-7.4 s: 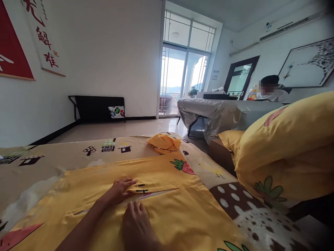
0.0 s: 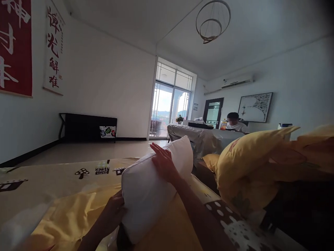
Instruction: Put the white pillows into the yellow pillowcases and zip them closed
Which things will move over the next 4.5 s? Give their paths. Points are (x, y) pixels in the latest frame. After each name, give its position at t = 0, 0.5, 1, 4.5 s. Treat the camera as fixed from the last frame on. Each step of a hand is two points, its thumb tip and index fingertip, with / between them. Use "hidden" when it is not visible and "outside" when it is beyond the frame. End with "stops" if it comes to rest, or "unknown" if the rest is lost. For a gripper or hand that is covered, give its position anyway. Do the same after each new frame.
white pillow: (156, 185) (154, 179) (164, 180) (158, 156)
left hand: (124, 209)/(132, 211) (128, 205)/(126, 191) (117, 204)/(119, 198) (96, 190)/(99, 196)
right hand: (153, 160)/(150, 151) (140, 162)/(139, 166) (146, 216)/(140, 190) (164, 144)/(159, 145)

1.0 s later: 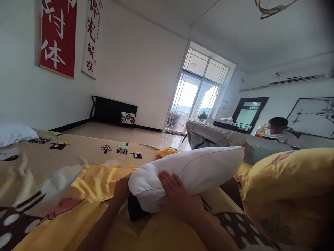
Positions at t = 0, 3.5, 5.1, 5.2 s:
white pillow: (183, 174) (180, 149) (194, 199) (195, 198)
left hand: (134, 184)/(136, 179) (119, 167)/(120, 173) (135, 179)/(136, 181) (134, 178)/(135, 183)
right hand: (161, 204)/(157, 178) (189, 138)/(182, 138) (142, 179)/(144, 176) (143, 172)/(142, 174)

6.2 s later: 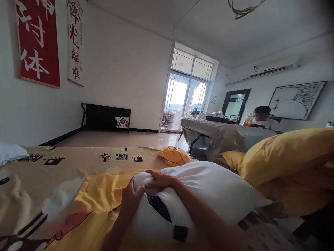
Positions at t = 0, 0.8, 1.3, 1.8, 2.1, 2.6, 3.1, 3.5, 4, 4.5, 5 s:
yellow pillowcase with carrot print: (109, 211) (109, 211) (109, 211) (109, 211) (109, 211) (109, 211) (109, 211) (109, 211) (109, 211) (145, 207) (147, 210)
white pillow: (193, 197) (188, 193) (183, 186) (180, 183) (183, 186) (184, 188) (185, 189) (197, 192) (202, 191) (203, 168) (205, 168)
left hand: (142, 184)/(137, 176) (137, 184)/(137, 181) (126, 178)/(137, 180) (136, 179)/(135, 183) (137, 183)/(135, 186) (134, 187)/(135, 185) (143, 197)/(144, 195) (148, 194)/(145, 194) (142, 185)/(142, 178) (171, 232)/(166, 220) (173, 236)/(172, 227)
right hand: (146, 188)/(146, 171) (154, 218)/(155, 193) (143, 184)/(145, 171) (142, 182)/(143, 182) (142, 191)/(147, 187) (154, 199)/(151, 183) (161, 204)/(145, 182) (159, 208)/(151, 194) (178, 188)/(175, 184) (196, 153)/(197, 152) unknown

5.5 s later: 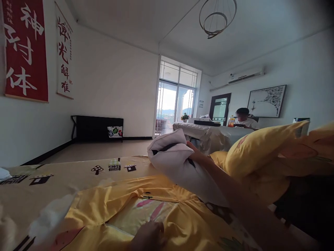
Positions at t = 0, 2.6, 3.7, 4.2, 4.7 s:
yellow pillowcase with carrot print: (133, 216) (124, 237) (95, 219) (99, 221) (96, 223)
white pillow: (187, 169) (179, 190) (176, 193) (171, 189) hidden
left hand: (162, 240)/(164, 234) (122, 210)/(123, 207) (121, 188)/(123, 189) (123, 188)/(125, 189) (122, 190)/(127, 188)
right hand: (182, 153)/(180, 151) (147, 198)/(143, 194) (135, 208)/(132, 202) (138, 199)/(134, 198) unknown

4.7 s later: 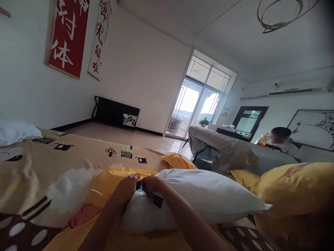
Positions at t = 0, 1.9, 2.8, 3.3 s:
yellow pillowcase with carrot print: (107, 209) (119, 239) outside outside
white pillow: hidden (205, 204) (197, 204) (201, 211)
left hand: (136, 182)/(140, 181) (143, 237)/(145, 213) (142, 226)/(140, 231) (140, 237)/(138, 238)

